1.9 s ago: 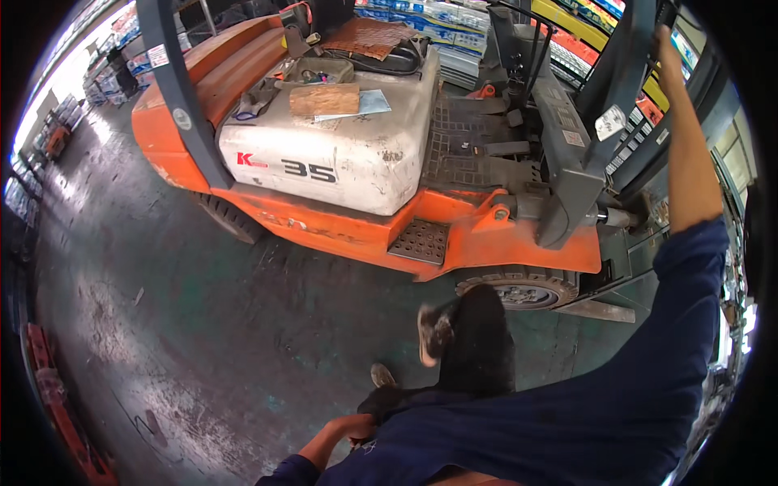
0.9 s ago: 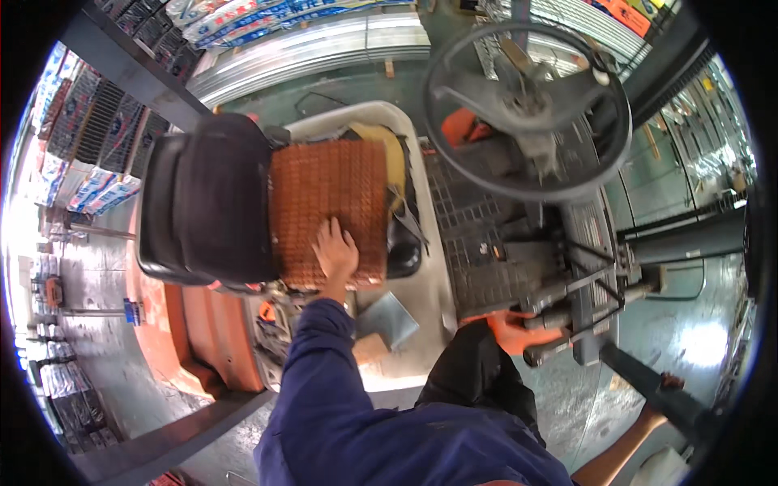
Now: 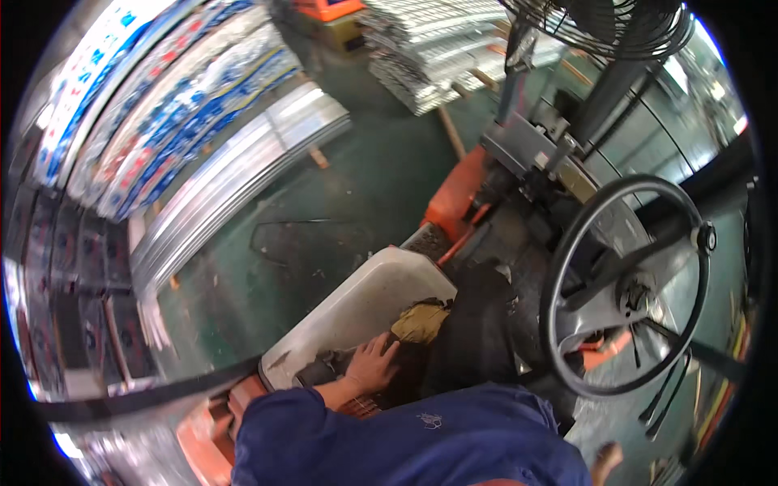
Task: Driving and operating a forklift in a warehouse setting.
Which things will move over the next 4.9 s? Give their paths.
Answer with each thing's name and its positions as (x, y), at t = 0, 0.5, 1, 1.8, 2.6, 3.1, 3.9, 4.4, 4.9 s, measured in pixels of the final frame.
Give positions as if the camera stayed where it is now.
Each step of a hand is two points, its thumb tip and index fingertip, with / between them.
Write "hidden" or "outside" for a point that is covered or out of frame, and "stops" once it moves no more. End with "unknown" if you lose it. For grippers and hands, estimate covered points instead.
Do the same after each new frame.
black gear shift lever: hidden hidden hidden hidden (565, 227) (554, 225) (538, 234) (508, 223) (536, 234)
left hand: (396, 369)/(401, 344) (382, 364)/(386, 345) (387, 272)/(384, 250) (576, 173)/(579, 159) (563, 213)/(557, 213) (555, 213)/(550, 211) (534, 239)/(539, 226) (529, 241)/(533, 230) (543, 249)/(538, 243)
right hand: (585, 391)/(582, 391) (606, 383)/(605, 386) (589, 291)/(601, 287) (594, 287)/(590, 282) (596, 286)/(589, 282) (601, 286)/(597, 277) (649, 414)/(650, 407) (693, 200)/(696, 186) unknown

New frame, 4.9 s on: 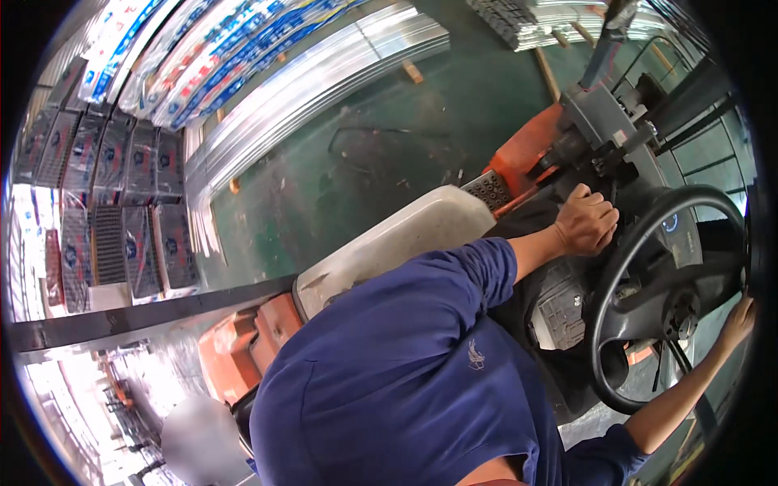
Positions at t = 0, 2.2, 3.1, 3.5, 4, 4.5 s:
black steering wheel: hidden hidden (718, 257) (724, 215) (724, 113) hidden
black gear shift lever: (608, 209) (621, 184) (615, 191) (622, 146) (640, 69) (667, 40)
orange forklift: (571, 267) (637, 239) (656, 243) (662, 211) (678, 138) (696, 104)
left hand: (610, 227)/(608, 220) (619, 208)/(619, 202) (629, 202)/(628, 192) (633, 164)/(637, 156) (653, 86)/(650, 81) (674, 50)/(675, 49)

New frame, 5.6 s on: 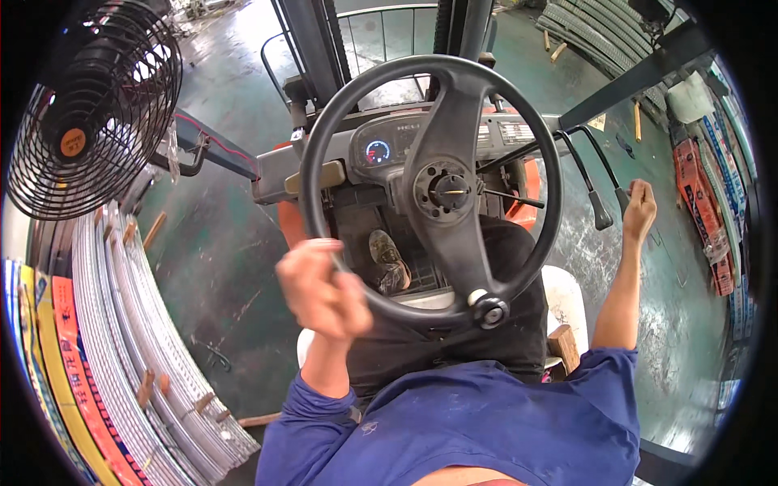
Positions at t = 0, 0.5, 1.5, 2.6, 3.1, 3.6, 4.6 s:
black steering wheel: (440, 191) (396, 43) outside outside outside outside outside
black hydraulic lift lever: (590, 188) (590, 188) outside outside outside outside outside
black hydraulic tilt lever: (615, 182) (545, 32) outside outside outside outside (513, 23)
orange forklift: (419, 219) (388, 77) outside outside outside outside outside
left hand: (351, 276)/(334, 254) (484, 50)/(482, 48) outside outside outside outside outside
right hand: (647, 181)/(641, 186) (558, 9)/(559, 20) outside outside outside outside outside

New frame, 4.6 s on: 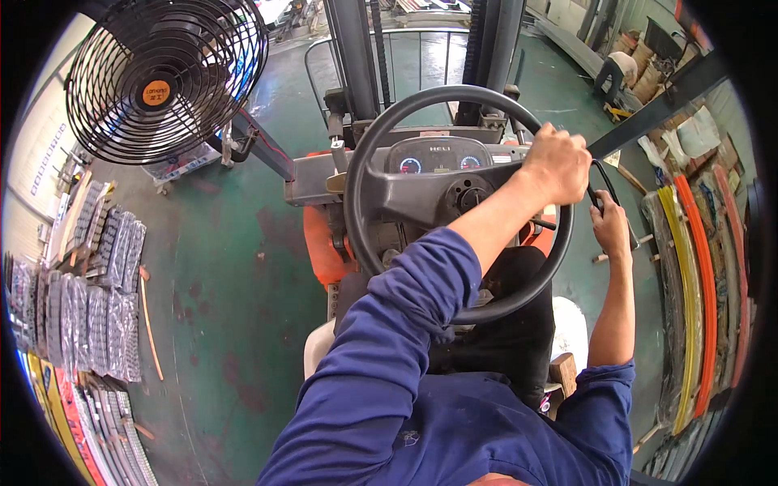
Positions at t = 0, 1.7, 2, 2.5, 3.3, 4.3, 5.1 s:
black steering wheel: (466, 200) (451, 345) (440, 380) (419, 387) (436, 392) (540, 427) (574, 431)
black hydraulic lift lever: (596, 199) (584, 256) (571, 264) (581, 227) (549, 267) (595, 303) (594, 295)
orange forklift: (444, 225) (432, 338) (426, 363) (392, 357) (407, 378) (513, 418) (578, 431)
left hand: (581, 172)/(572, 168) (524, 296)/(526, 284) (480, 332)/(476, 319) (454, 374)/(451, 363) (461, 362)/(462, 356) (573, 405)/(571, 401) (594, 420)/(590, 416)
right hand: (594, 207)/(597, 192) (575, 320)/(582, 312) (567, 336)/(575, 327) (556, 346)/(563, 337) (539, 333)/(543, 325) (600, 366)/(603, 360) (628, 358)/(632, 349)

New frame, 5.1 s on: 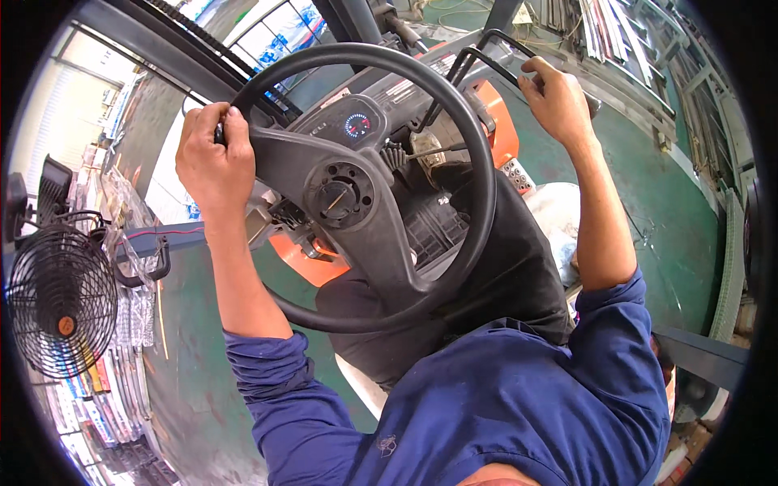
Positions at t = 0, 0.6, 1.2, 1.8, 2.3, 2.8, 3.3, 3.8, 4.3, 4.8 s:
black steering wheel: (342, 194) (318, 137) (279, 106) (276, 100) (273, 103) (306, 113) (325, 102) (351, 101) (359, 91) (362, 78)
black hydraulic lift lever: (504, 73) (454, 31) (410, 25) (384, 23) (379, 25) (394, 41) (404, 40) (417, 41) (413, 34) (410, 26)
orange forklift: (389, 213) (339, 176) (302, 128) (296, 104) (292, 120) (321, 123) (334, 118) (356, 125) (363, 115) (368, 103)
left hand: (230, 107)/(230, 106) (456, 120)/(454, 115) (265, 183)/(263, 175) (204, 107)/(199, 99) (221, 64)/(217, 61) (376, 146)/(371, 142) (275, 124)/(269, 115) (348, 150)/(348, 141) (359, 137)/(358, 130) (364, 121)/(364, 116)
right hand: (520, 81)/(524, 67) (462, 39)/(461, 29) (420, 36)/(422, 23) (391, 31)/(396, 22) (387, 32)/(391, 22) (397, 55)/(401, 43) (412, 50)/(412, 40) (423, 51)/(423, 40) (420, 44)/(419, 34) (420, 34)/(417, 25)

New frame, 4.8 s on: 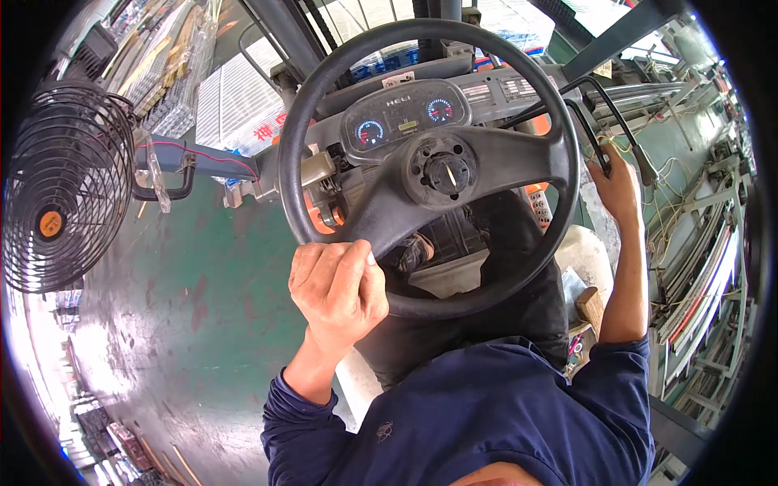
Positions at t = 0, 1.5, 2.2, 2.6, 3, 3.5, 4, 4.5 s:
black steering wheel: (436, 170) (470, 129) (487, 110) (493, 103) (501, 94) (506, 64) (497, 53) (497, 53)
black hydraulic lift lever: (592, 140) (609, 95) (614, 83) (615, 77) (615, 71) (621, 78) (617, 90) (619, 68)
orange forklift: (425, 200) (488, 149) (504, 126) (506, 117) (507, 104) (492, 52) (466, 118) (471, 118)
left hand: (361, 250)/(365, 246) (351, 94)/(350, 81) (390, 94)/(387, 82) (397, 87)/(395, 66) (406, 62)/(405, 47) outside (283, 51)/(301, 58) (466, 215)/(460, 213)
right hand: (592, 163)/(600, 147) (613, 108)/(616, 97) (619, 95)/(620, 85) (620, 90)/(621, 81) (621, 85)/(621, 75) (628, 98)/(630, 87) (623, 109)/(632, 110) (631, 91)/(632, 80)

